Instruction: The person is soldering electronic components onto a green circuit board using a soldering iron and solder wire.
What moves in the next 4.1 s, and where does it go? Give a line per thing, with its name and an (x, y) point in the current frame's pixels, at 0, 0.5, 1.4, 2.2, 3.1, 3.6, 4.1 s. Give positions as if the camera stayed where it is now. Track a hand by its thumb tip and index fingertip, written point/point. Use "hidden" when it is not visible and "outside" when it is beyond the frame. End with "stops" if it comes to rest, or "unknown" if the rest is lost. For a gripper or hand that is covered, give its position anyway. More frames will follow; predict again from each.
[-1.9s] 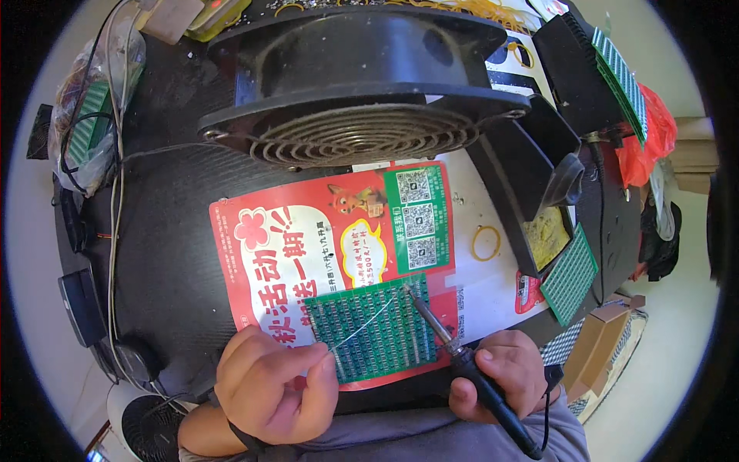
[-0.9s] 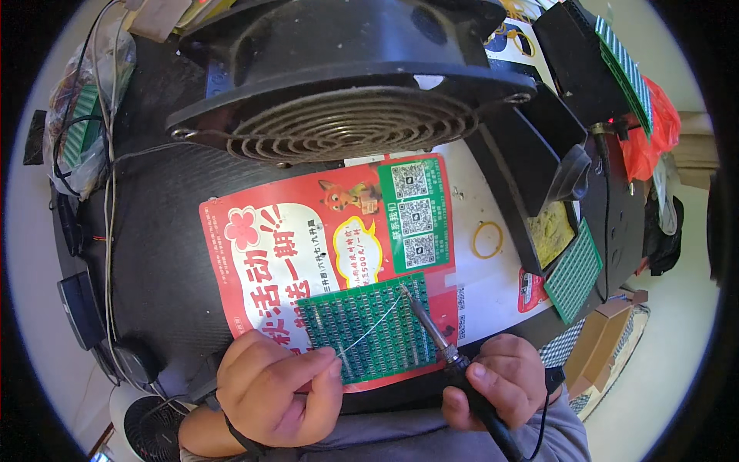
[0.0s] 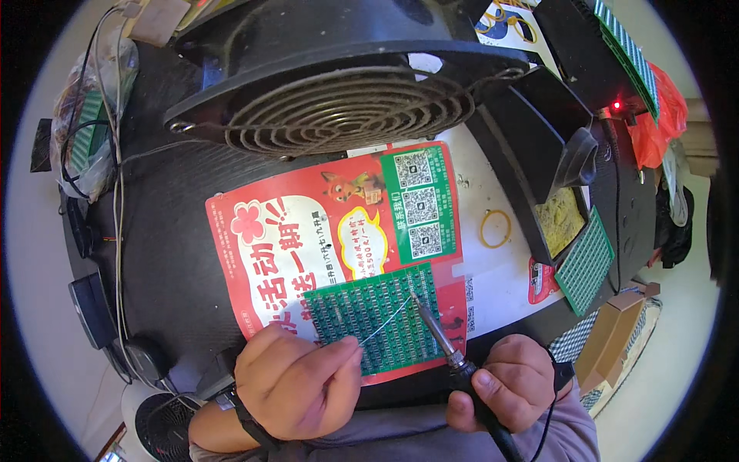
black-handled soldering iron: (464, 374) (467, 373) (460, 377) (459, 379) (491, 380) (470, 370) (466, 370)
green circuit board: (374, 322) (374, 322) (374, 322) (374, 322) (369, 303) stops
left hand: (345, 352)/(346, 343) (353, 353)/(353, 341) (355, 357)/(364, 349) (357, 355)/(367, 342) (384, 360)/(367, 327) (324, 356)/(339, 331) (340, 350)/(353, 334)
right hand: (448, 387)/(476, 382) (451, 386)/(476, 382) (444, 392)/(471, 390) (441, 396)/(471, 391) (465, 404)/(502, 387) (454, 390)/(481, 374) (453, 388)/(479, 377)

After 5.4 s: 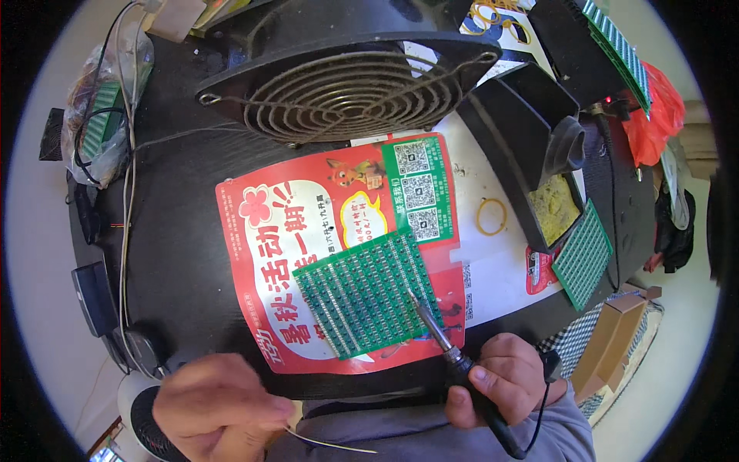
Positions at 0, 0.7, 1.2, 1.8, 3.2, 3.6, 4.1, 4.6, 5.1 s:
black-handled soldering iron: (461, 367) (505, 360) (473, 368) (466, 369) (462, 377) (463, 377) (462, 376) (466, 376) (469, 378)
thin silver solder wire: (329, 445) (368, 375) (389, 331) (395, 331) (399, 328) (400, 329) (401, 329) (401, 323) (404, 328)
left hand: (286, 413)/(279, 404) (334, 366)/(340, 353) (340, 358)/(340, 354) (350, 358)/(351, 352) (356, 353)/(362, 348) (359, 358)/(363, 340) stops
right hand: (447, 383)/(473, 376) (466, 384)/(522, 351) (447, 384)/(484, 363) (449, 383)/(477, 371) (444, 388)/(474, 382) (444, 391)/(473, 383) (443, 392)/(472, 384) (445, 389)/(475, 380) (450, 391)/(479, 379)

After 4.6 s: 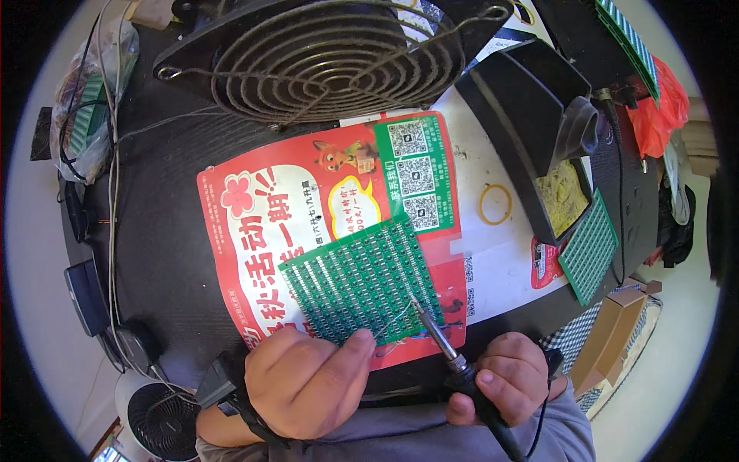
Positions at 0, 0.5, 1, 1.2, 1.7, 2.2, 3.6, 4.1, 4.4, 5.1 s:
black-handled soldering iron: (465, 377) (469, 378) (500, 390) (553, 367) (618, 282) (491, 371) (484, 378) stops
thin silver solder wire: (396, 320) (400, 325) (361, 342) (356, 349) (374, 342) (392, 335) (401, 328) stops
left hand: (351, 351)/(361, 339) (350, 352)/(360, 338) (325, 348)/(317, 334) (320, 358)/(316, 347) (367, 366)/(371, 360) (338, 364)/(339, 364) (353, 354)/(358, 352) (358, 355)/(361, 346) (360, 356)/(365, 353) (363, 358)/(370, 341)
right hand: (443, 389)/(476, 380) (448, 392)/(480, 379) (478, 409)/(508, 385) (545, 401)/(575, 358) (581, 302)/(642, 274) (474, 398)/(510, 361) (462, 394)/(494, 375) (463, 390)/(492, 376) stops

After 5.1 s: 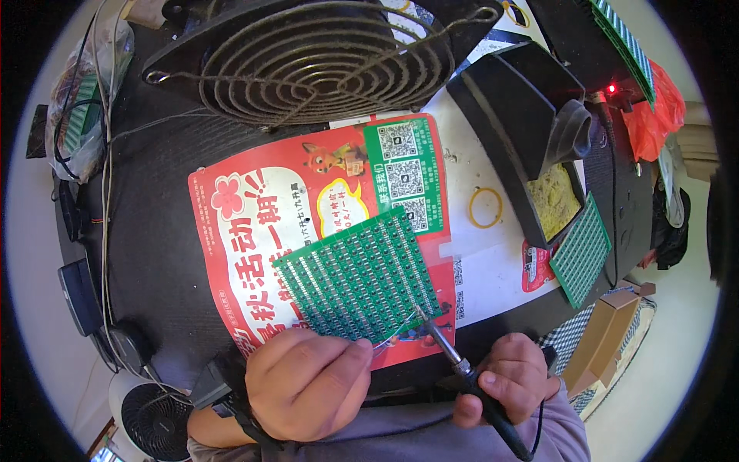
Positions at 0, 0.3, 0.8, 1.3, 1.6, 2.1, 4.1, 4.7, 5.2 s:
black-handled soldering iron: (471, 380) (467, 376) (473, 385) (471, 387) (473, 386) (475, 382) (507, 369) (513, 368) (514, 368)
thin silver solder wire: (397, 331) (398, 332) (398, 333) (397, 342) (399, 348) (401, 336) (404, 336) (405, 346) (401, 342)
right hand: (450, 392)/(479, 382) (446, 391)/(477, 378) (458, 396)/(488, 383) (457, 397)/(483, 386) (459, 398)/(482, 388) (456, 399)/(485, 384) (517, 387)/(528, 361) (525, 381)/(532, 359) (524, 378)/(531, 358)

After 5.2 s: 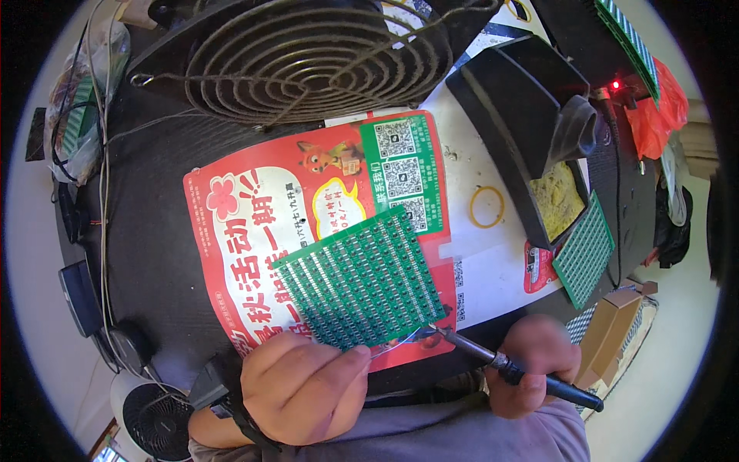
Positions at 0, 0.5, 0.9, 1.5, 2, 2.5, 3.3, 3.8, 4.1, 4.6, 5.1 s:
black-handled soldering iron: (514, 370) (516, 369) (516, 362) (519, 359) (524, 359) (519, 360) (516, 360) (524, 360) (595, 321) (590, 234) (609, 258)
thin silver solder wire: (400, 343) (399, 343) (398, 343) (330, 363) (369, 351) (403, 339) (407, 339) (299, 345) (264, 297) (340, 283) (325, 290)
left hand: (350, 360)/(357, 348) (350, 361)/(358, 348) (349, 360)/(357, 347) (299, 374)/(295, 360) (104, 402)/(99, 383) (345, 356)/(352, 354) (345, 361)/(356, 355) (261, 337)/(248, 327) (235, 313)/(227, 307) (268, 311)/(261, 302) (274, 312)/(266, 307)
right hand: (525, 380)/(532, 359) (526, 377)/(537, 357) (536, 370)/(544, 352) (540, 366)/(546, 350) (545, 367)/(545, 350) (536, 362)/(547, 347) (530, 366)/(533, 352) (545, 364)/(550, 347) (608, 358)/(618, 315) (562, 226)/(600, 202) (564, 281)/(618, 248)

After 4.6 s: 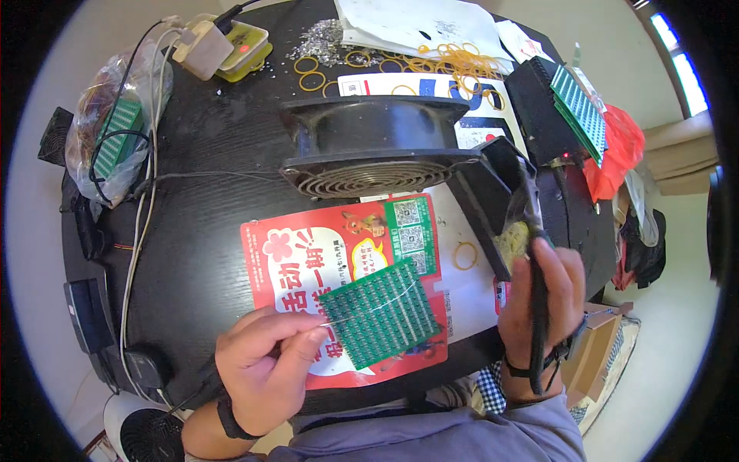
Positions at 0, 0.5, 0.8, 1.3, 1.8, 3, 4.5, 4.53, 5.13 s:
black-handled soldering iron: (538, 266) (552, 279) (480, 347) (452, 336) (448, 336) (447, 348) (445, 354) (445, 354) (443, 348)
thin silver solder wire: (369, 308) (356, 315) (361, 318) (364, 316) (365, 312) (373, 315) (377, 320) (377, 320) (371, 320)
left hand: (314, 330)/(310, 323) (314, 333)/(311, 328) (312, 336)/(309, 338) (310, 342)/(308, 340) (318, 338)/(315, 335) (332, 342)/(331, 334) (338, 345)/(339, 340) (338, 345)/(339, 340) (330, 344)/(329, 340)
right hand: (520, 263)/(541, 245) (523, 298)/(557, 271) (469, 377)/(493, 338) (440, 359)/(461, 331) (438, 358)/(457, 330) (434, 369)/(455, 346) (435, 373)/(456, 353) (434, 373)/(456, 354) (430, 371)/(454, 347)

